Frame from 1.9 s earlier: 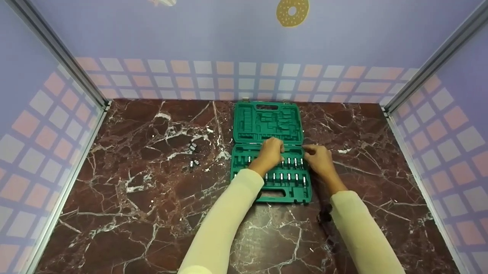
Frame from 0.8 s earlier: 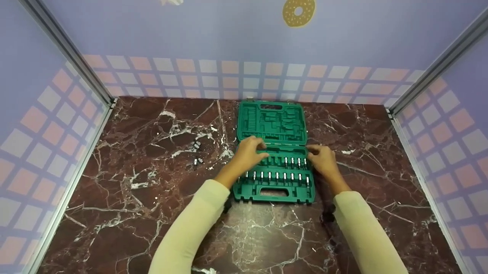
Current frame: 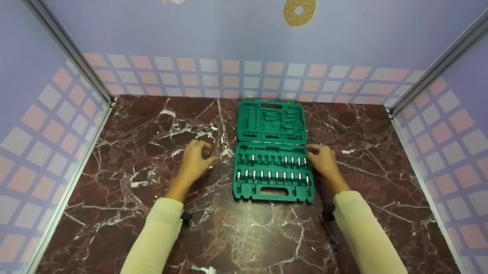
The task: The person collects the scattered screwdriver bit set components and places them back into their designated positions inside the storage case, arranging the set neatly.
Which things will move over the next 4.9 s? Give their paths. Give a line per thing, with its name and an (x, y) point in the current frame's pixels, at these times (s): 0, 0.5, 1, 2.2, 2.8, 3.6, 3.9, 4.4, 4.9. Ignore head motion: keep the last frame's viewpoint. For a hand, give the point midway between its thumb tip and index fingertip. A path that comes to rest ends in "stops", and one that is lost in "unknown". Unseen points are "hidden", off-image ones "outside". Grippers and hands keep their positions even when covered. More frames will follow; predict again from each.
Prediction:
silver screwdriver bit socket: (195, 161) (195, 161) (194, 160) (225, 149) (260, 150) (280, 157) stops
left hand: (211, 150) (195, 155) (192, 157) (225, 148) (260, 147) (280, 153) stops

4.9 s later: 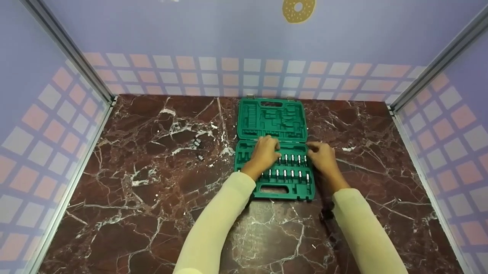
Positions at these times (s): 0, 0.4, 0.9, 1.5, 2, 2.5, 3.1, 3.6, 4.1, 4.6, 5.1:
silver screwdriver bit socket: (201, 158) (201, 158) (201, 158) (200, 158) (200, 158) (200, 157) (213, 155) (233, 151) (256, 151) (268, 153) (274, 155)
left hand: (278, 149) (270, 148) (243, 147) (213, 155) (202, 156) (202, 155) (212, 154) (233, 149) (255, 150) (267, 150) (274, 152)

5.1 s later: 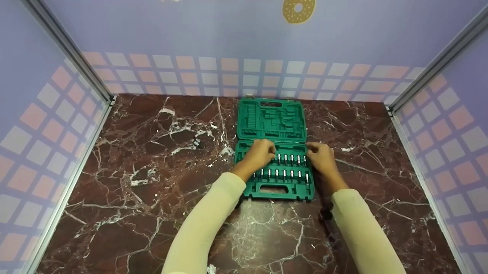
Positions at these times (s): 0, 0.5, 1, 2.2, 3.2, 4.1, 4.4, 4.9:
left hand: (273, 152) (272, 149) (271, 149) (224, 139) (196, 140) (192, 141) (191, 140) (197, 141)

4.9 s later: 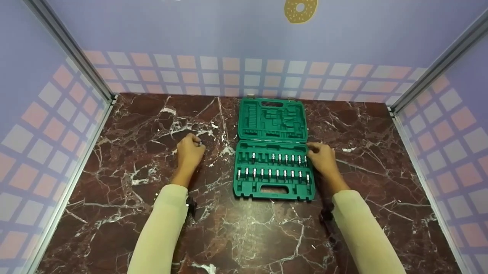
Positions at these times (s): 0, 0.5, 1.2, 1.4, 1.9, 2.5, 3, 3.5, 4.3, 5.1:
silver screwdriver bit socket: (199, 145) (214, 144) (241, 146) (249, 147) (265, 152) (267, 155) stops
left hand: (198, 141) (213, 141) (240, 143) (247, 144) (263, 149) (266, 152) (265, 150) (265, 149) (237, 139) (202, 137)

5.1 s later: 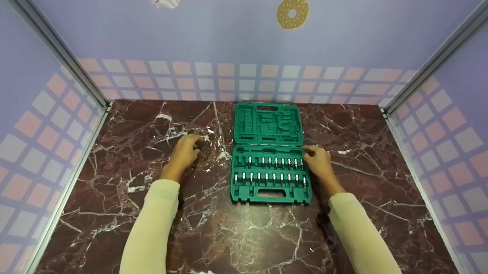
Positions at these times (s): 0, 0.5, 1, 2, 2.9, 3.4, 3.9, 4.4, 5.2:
silver screwdriver bit socket: (195, 145) (194, 145) (197, 145) (237, 150) (257, 157) stops
left hand: (198, 142) (194, 143) (198, 142) (236, 148) (257, 155) stops

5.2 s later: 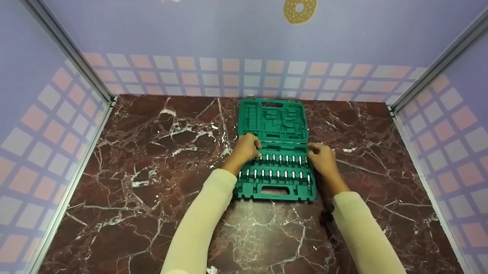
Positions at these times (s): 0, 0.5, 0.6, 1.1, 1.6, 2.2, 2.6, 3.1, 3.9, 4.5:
left hand: (259, 149) (260, 141) (260, 137) (236, 120) (238, 127) (241, 122) (240, 117) (241, 108) (240, 117) (235, 126)
right hand: (306, 145) (306, 138) (305, 134) (309, 125) (305, 129) (309, 126) (311, 122) (318, 113) (322, 124) (319, 130)

